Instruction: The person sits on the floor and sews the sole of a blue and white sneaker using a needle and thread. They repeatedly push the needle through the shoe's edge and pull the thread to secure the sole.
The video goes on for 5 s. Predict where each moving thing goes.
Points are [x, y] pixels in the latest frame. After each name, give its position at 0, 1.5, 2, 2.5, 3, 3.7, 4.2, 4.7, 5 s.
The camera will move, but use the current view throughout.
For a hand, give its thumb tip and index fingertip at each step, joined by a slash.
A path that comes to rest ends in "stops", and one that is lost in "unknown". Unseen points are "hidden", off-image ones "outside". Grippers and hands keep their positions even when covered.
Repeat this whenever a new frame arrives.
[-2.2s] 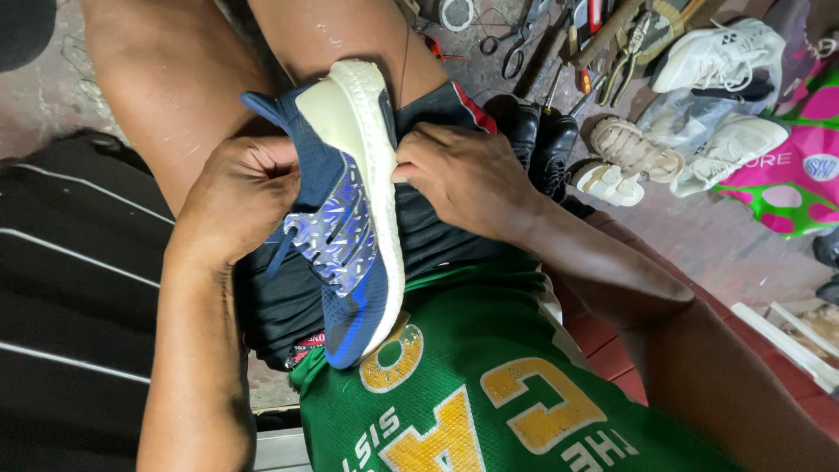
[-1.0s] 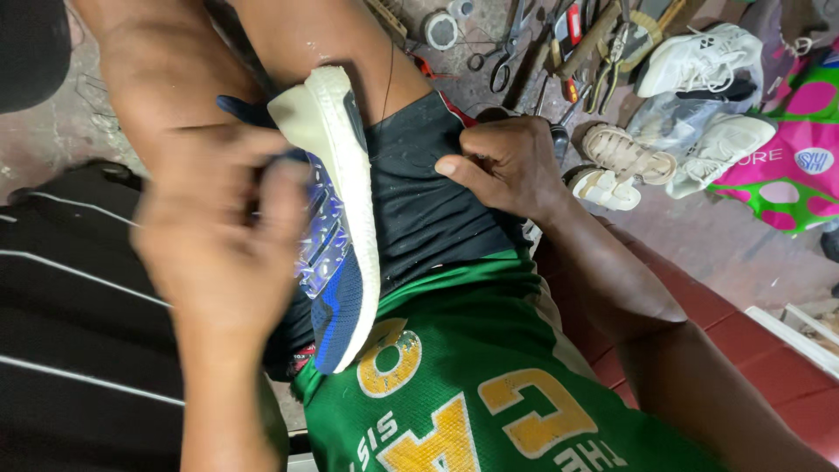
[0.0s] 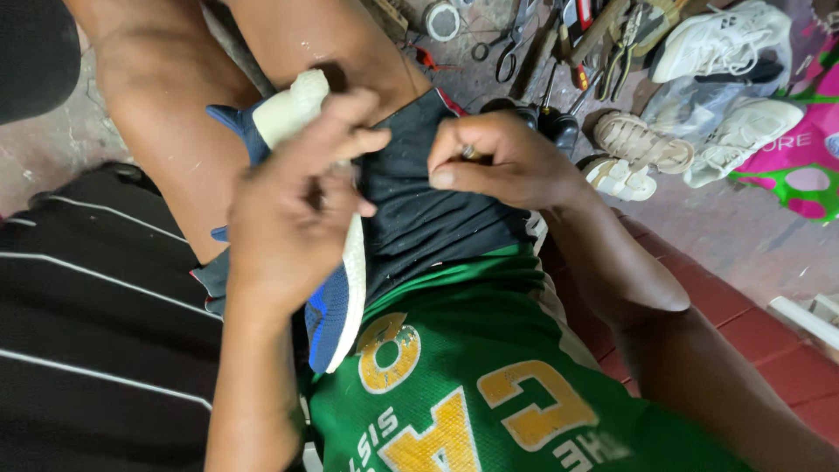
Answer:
blue and white sneaker: [308, 210] [273, 239] [343, 182] [337, 174] [347, 237] [335, 236] [330, 230] [334, 231] [323, 225]
stitching awl needle: [468, 153] [372, 140] [387, 119] [378, 107] [402, 169] [401, 180] [445, 150] [361, 199] [381, 180]
black sewing thread: [406, 157] hidden hidden [204, 205] hidden hidden [218, 153] [380, 78] [379, 80]
left hand: [355, 180]/[347, 92] [157, 221]/[166, 208] [313, 149]/[285, 181] [153, 199]/[154, 233] [314, 210]/[334, 204] [275, 203]/[285, 202] [291, 187]/[308, 164] [298, 202]/[252, 225] [276, 202]/[294, 162]
right hand: [436, 181]/[439, 181] [373, 153]/[345, 116] [355, 138]/[337, 68] [334, 140]/[320, 76] [365, 199]/[358, 114] [389, 213]/[387, 184] [430, 123]/[430, 139] [320, 195]/[351, 192] [340, 193]/[365, 191]

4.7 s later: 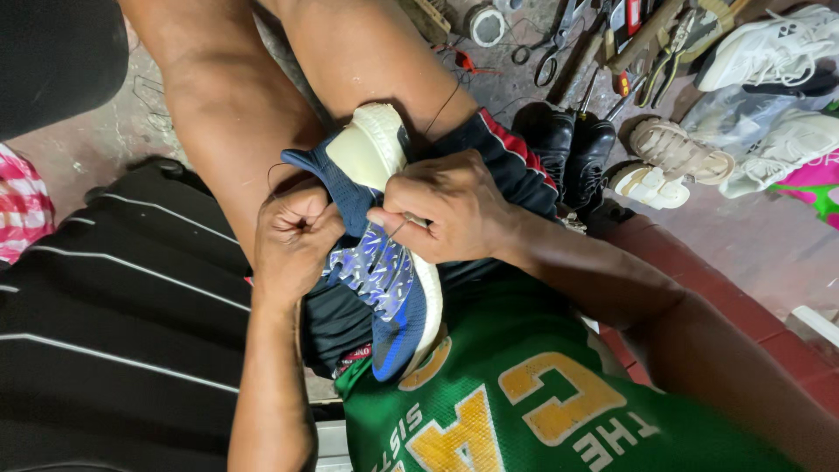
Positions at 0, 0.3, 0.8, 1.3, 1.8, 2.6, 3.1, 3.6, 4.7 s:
blue and white sneaker: [380, 243] [375, 243] [354, 265] [347, 280] [347, 280] [459, 228] [361, 221] [432, 209] [422, 233]
stitching awl needle: [414, 220] [435, 202] [510, 161] [386, 298] [383, 296] [499, 184] [492, 162] [487, 143] [456, 182]
left hand: [346, 214]/[304, 236] [331, 220]/[349, 180] [302, 273]/[327, 210] [296, 297]/[327, 223] [302, 299]/[336, 234] [454, 190]/[453, 170] [360, 186]/[380, 163] [398, 187]/[406, 172] [391, 223]/[397, 215]
right hand: [374, 215]/[405, 213] [394, 215]/[418, 212] [515, 168]/[487, 154] [422, 295]/[391, 288] [422, 293]/[386, 285] [481, 195]/[460, 185] unknown

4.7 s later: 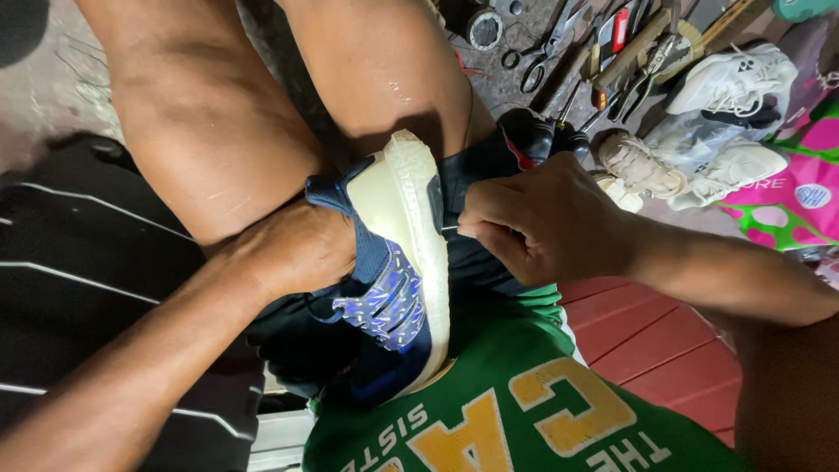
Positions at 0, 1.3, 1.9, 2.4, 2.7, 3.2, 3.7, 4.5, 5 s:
blue and white sneaker: [391, 260] [390, 261] [442, 252] [443, 244] [443, 251] [416, 291] [385, 286] [414, 280] [404, 270]
stitching awl needle: [454, 228] [481, 210] hidden hidden hidden hidden [453, 213] [478, 221] [466, 219]
black sewing thread: [469, 111] hidden hidden hidden hidden hidden hidden [504, 125] [489, 107]
left hand: [357, 248]/[363, 238] [370, 229]/[389, 211] [149, 424]/[171, 389] [292, 427]/[307, 377] [374, 346]/[368, 323] [399, 369]/[388, 359] [342, 278]/[329, 244] [375, 244]/[383, 245] [388, 219]/[401, 217]
right hand: [473, 227]/[479, 228] [466, 219]/[467, 212] [542, 179]/[525, 146] [526, 161]/[508, 148] [483, 202]/[466, 183] [477, 213]/[470, 207] [454, 221]/[445, 211] [483, 223]/[473, 220] [472, 221]/[473, 216]

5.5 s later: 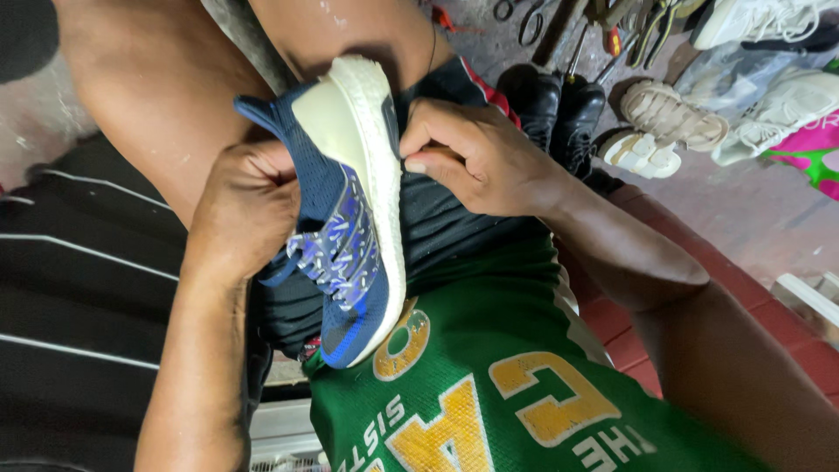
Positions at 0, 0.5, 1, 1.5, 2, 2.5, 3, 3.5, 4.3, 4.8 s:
blue and white sneaker: [347, 210] [338, 211] [339, 203] [330, 215] [331, 216] [355, 219] [315, 223] [307, 199] [328, 202] [316, 203]
stitching awl needle: [406, 159] [400, 155] [397, 148] [393, 142] hidden hidden hidden hidden hidden hidden
black sewing thread: [433, 50] [417, 49] [413, 47] hidden hidden hidden hidden [448, 155] [440, 148] [418, 99]
left hand: [338, 173]/[350, 162] [327, 174]/[340, 159] [330, 166]/[345, 151] [314, 155]/[330, 139] [316, 157]/[332, 141] [286, 137]/[293, 130] [189, 122]/[174, 108] [446, 172]/[434, 146] [408, 163]/[409, 79] [442, 190]/[424, 24]
right hand: [409, 161]/[416, 151] [392, 179]/[402, 149] [377, 167]/[419, 148] [372, 163]/[419, 147] [365, 156]/[389, 136] [440, 122]/[480, 121] [455, 130]/[502, 138] [452, 144]/[487, 146] [460, 165]/[459, 167] [460, 94]/[461, 100]

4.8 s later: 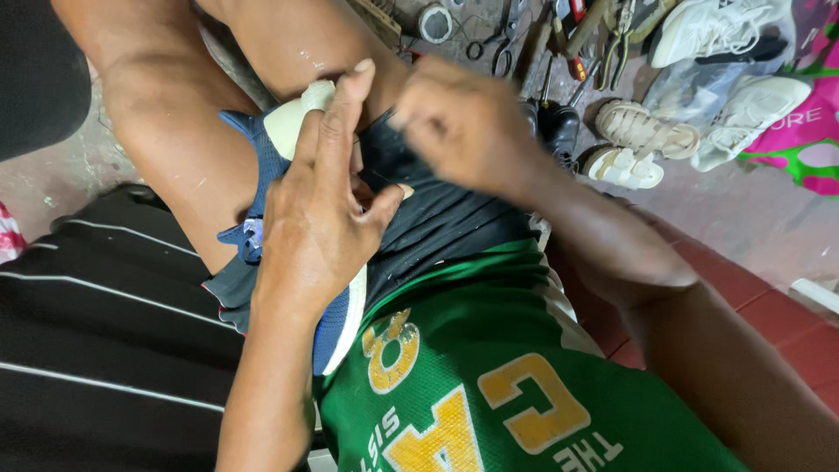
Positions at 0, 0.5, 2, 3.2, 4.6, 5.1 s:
blue and white sneaker: [295, 216] [295, 220] [332, 239] [348, 229] [354, 238] [346, 231]
stitching awl needle: hidden hidden [399, 173] [453, 174] [426, 88] [409, 123]
black sewing thread: [383, 125] hidden [240, 211] [415, 87] [406, 124] [391, 113]
left hand: [404, 198]/[356, 63] [405, 192]/[349, 57] [170, 221]/[151, 275] [311, 194]/[317, 200] [310, 201]/[277, 227] [313, 192]/[309, 189]
right hand: [418, 118]/[420, 123] [597, 79]/[553, 89] [350, 208]/[348, 103] [428, 223]/[414, 105] [406, 106]/[421, 133] [411, 100]/[395, 130]

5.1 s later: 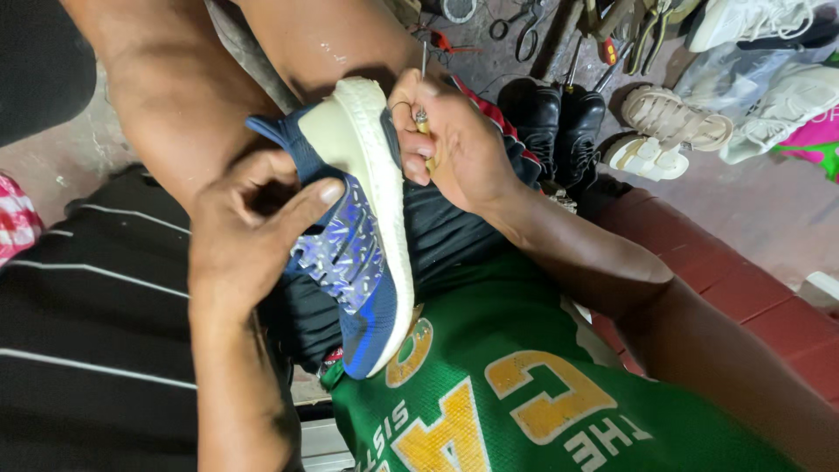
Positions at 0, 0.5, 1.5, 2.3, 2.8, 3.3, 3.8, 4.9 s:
blue and white sneaker: [358, 226] [325, 246] [308, 284] [310, 285] [310, 274] [345, 246] [353, 241] [352, 242]
stitching awl needle: [422, 115] [457, 152] [327, 309] [325, 299] [348, 263] [405, 189] [402, 171] [401, 178]
black sewing thread: [404, 105] [399, 97] [389, 80] stops
left hand: [324, 187]/[320, 184] [296, 230]/[306, 165] [243, 293]/[276, 213] [250, 290]/[278, 209] [274, 284]/[295, 213] [348, 205]/[359, 167] [363, 193]/[376, 170] [361, 191]/[375, 163]
right hand: [425, 91]/[408, 122] [456, 120]/[420, 122] [367, 302]/[325, 297] [371, 287]/[330, 284] [399, 263]/[360, 251] [432, 189]/[410, 183] [419, 174]/[410, 172] [420, 188]/[424, 183]

